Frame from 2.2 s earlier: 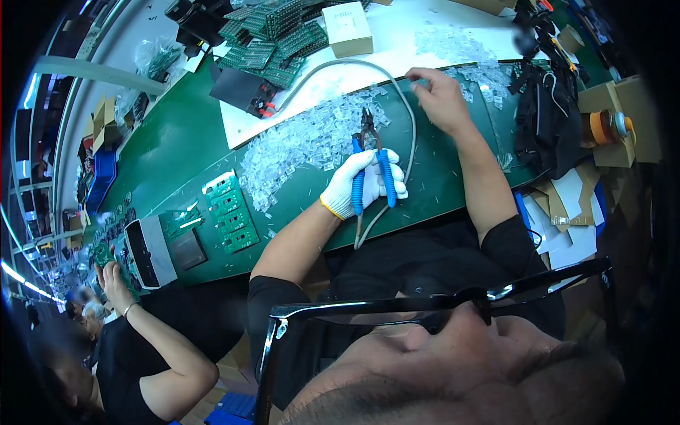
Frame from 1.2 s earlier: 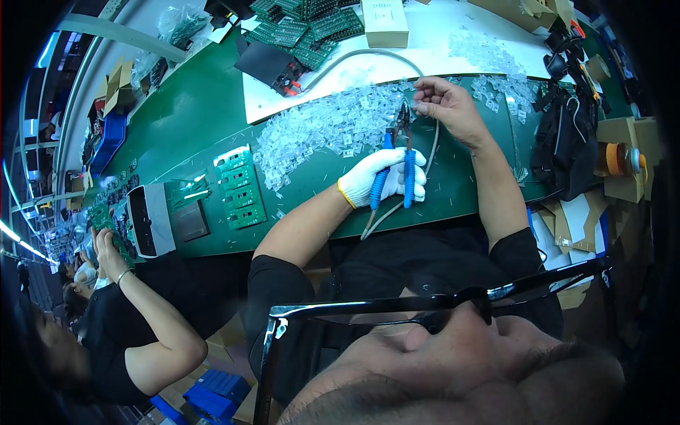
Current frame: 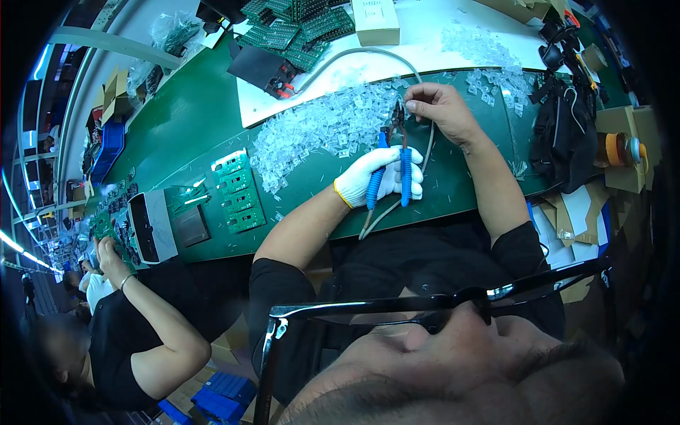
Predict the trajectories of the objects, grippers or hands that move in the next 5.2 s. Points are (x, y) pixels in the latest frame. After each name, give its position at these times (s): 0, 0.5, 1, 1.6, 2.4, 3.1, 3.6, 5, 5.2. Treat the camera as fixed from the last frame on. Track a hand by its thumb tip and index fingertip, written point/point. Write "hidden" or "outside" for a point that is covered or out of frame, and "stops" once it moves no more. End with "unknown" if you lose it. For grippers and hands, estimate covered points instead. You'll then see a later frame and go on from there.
small clear plastic piece: hidden hidden hidden (462, 75) (417, 100) (411, 102) (404, 105) hidden hidden
right hand: (408, 106)/(404, 98) (405, 109)/(404, 103) (432, 92)/(429, 73) (466, 82)/(460, 72) (416, 103)/(408, 88) (416, 101)/(412, 94) (408, 103)/(405, 99) (465, 85)/(462, 77) (464, 83)/(460, 75)

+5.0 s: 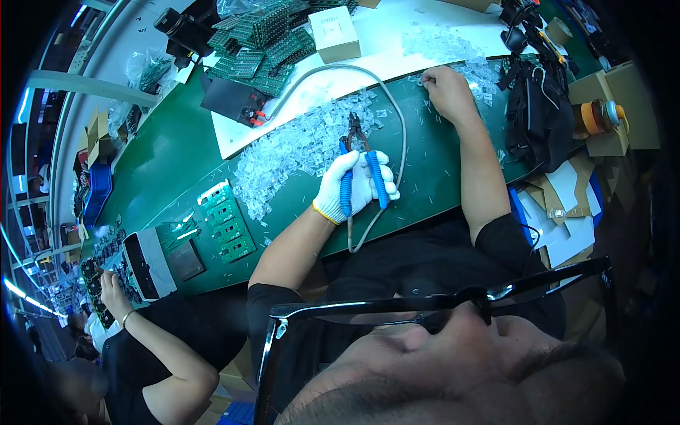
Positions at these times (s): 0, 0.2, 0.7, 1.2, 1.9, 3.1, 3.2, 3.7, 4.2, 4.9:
small clear plastic piece: (423, 81) (426, 79) (389, 95) (374, 117) hidden hidden hidden hidden hidden hidden
left hand: (350, 151)/(387, 159) (352, 150)/(387, 158) (359, 157)/(394, 165) (367, 161)/(397, 170) (350, 152)/(384, 157) (368, 163)/(396, 167) (370, 163)/(396, 167) (382, 169)/(389, 175) (353, 153)/(386, 159) (362, 158)/(393, 164)
right hand: (432, 85)/(429, 77) (431, 83)/(426, 76) (393, 94)/(384, 90) (377, 114)/(376, 113) (383, 108)/(379, 99) (379, 118)/(374, 111) (378, 119)/(375, 113) (380, 118)/(376, 113) (429, 82)/(427, 71) (386, 106)/(381, 97)

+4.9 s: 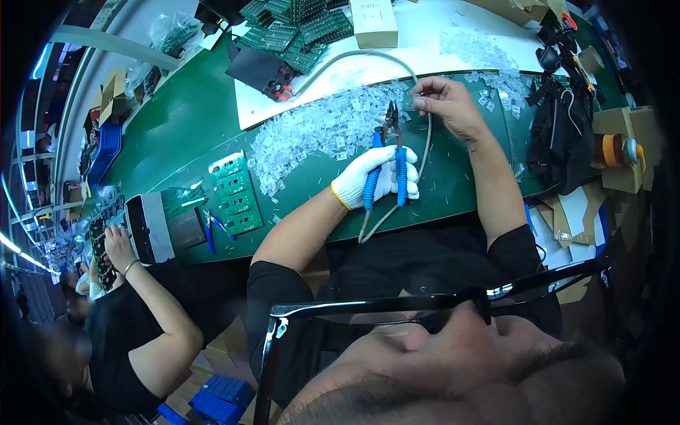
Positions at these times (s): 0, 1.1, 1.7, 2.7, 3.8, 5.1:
small clear plastic piece: (413, 98) (412, 100) (405, 112) hidden hidden hidden
small clear plastic piece: hidden hidden hidden hidden (450, 79) (402, 112)
left hand: (387, 147)/(416, 159) (390, 152)/(419, 164) (395, 155)/(418, 165) (376, 140)/(407, 149) (380, 144)/(412, 155) (408, 162)/(417, 168)
right hand: (417, 100)/(413, 91) (414, 103)/(411, 89) (410, 110)/(408, 98) (429, 93)/(427, 79) (449, 84)/(452, 73) (405, 112)/(404, 108)

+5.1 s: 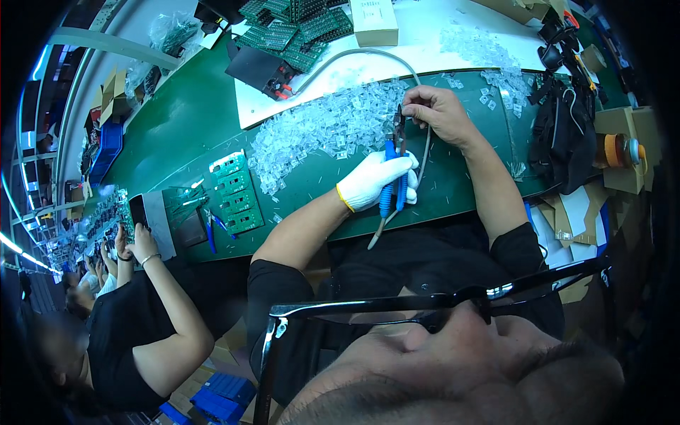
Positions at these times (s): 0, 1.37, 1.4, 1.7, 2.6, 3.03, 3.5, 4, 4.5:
blue-handled cutting pliers: (396, 150) (385, 144) (385, 144) (389, 144) (383, 143) (385, 142) (390, 144) (396, 147) (389, 146)
small clear plastic piece: hidden (455, 82) (454, 82) (454, 76) (410, 103) hidden hidden hidden hidden
small clear plastic piece: hidden hidden hidden hidden hidden hidden (423, 88) (408, 109) (409, 105)
left hand: (407, 160)/(416, 166) (383, 141)/(411, 152) (383, 142)/(411, 152) (385, 144)/(412, 155) (385, 141)/(407, 152) (380, 142)/(409, 151) (387, 146)/(415, 157) (396, 154)/(417, 162) (391, 149)/(408, 157)
right hand: (404, 109)/(402, 106) (460, 86)/(458, 74) (460, 87)/(458, 76) (453, 78)/(450, 70) (411, 107)/(410, 93) (465, 75)/(465, 65) (424, 91)/(421, 74) (409, 109)/(406, 91) (411, 105)/(409, 88)

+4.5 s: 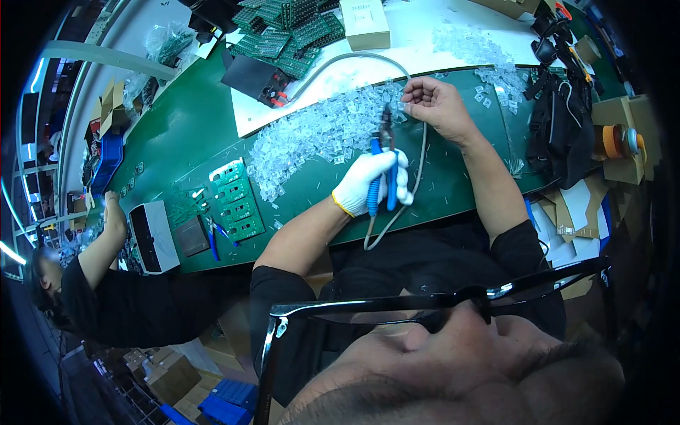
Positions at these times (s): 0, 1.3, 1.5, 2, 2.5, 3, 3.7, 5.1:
small pile of clear plastic pieces: (481, 57) (471, 50) (472, 55) (477, 75) (473, 87) (486, 88) (480, 87) (479, 89)
left hand: (387, 153)/(405, 160) (384, 138)/(407, 153) (384, 138)/(408, 153) (384, 138)/(407, 153) (391, 137)/(415, 154) (386, 134)/(413, 152) stops
right hand: (405, 108)/(402, 90) (468, 37)/(478, 26) (471, 47)/(480, 37) (451, 51)/(464, 36) (420, 18)/(434, 7) (441, 52)/(443, 45) (457, 58)/(465, 45) (535, 78)/(539, 69)

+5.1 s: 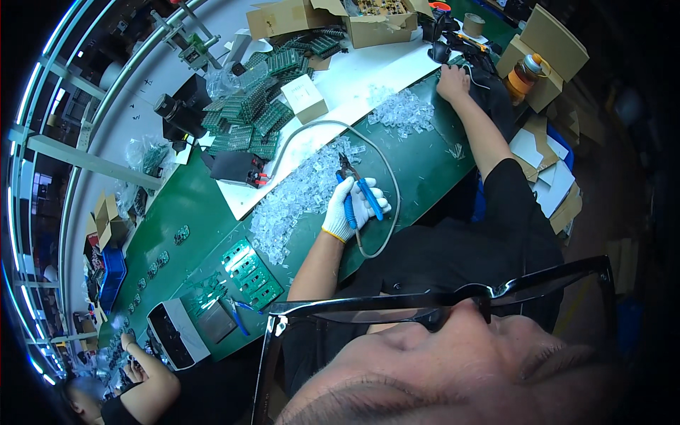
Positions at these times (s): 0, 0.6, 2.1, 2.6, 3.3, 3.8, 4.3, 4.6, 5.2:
blue-handled cutting pliers: (352, 185) (351, 184) (351, 185) (356, 182) (366, 199) (358, 220) (360, 212) (358, 211) (371, 221)
large pile of clear plastic pieces: (294, 194) (294, 194) (294, 194) (294, 194) (292, 201) (274, 228) (271, 235) (269, 236) (266, 238)
small pile of clear plastic pieces: (403, 110) (403, 110) (395, 116) (396, 118) (388, 132) stops
green circuit board: (452, 70) (440, 72) (433, 73) (433, 73) hidden hidden hidden hidden hidden
left hand: (347, 176)/(373, 181) (347, 176)/(374, 181) (351, 177)/(372, 182) (353, 176)/(374, 181) (351, 199)/(391, 208) (343, 219)/(390, 229) (344, 219)/(390, 225) (345, 216)/(389, 223) (361, 229)/(403, 235)
right hand: (443, 78)/(443, 68) (462, 68)/(461, 59) (380, 127)/(374, 109) (399, 110)/(403, 92) (327, 157)/(330, 135) (287, 196)/(287, 170) (297, 149)/(300, 133) (289, 184)/(287, 169) (307, 212)/(288, 178)

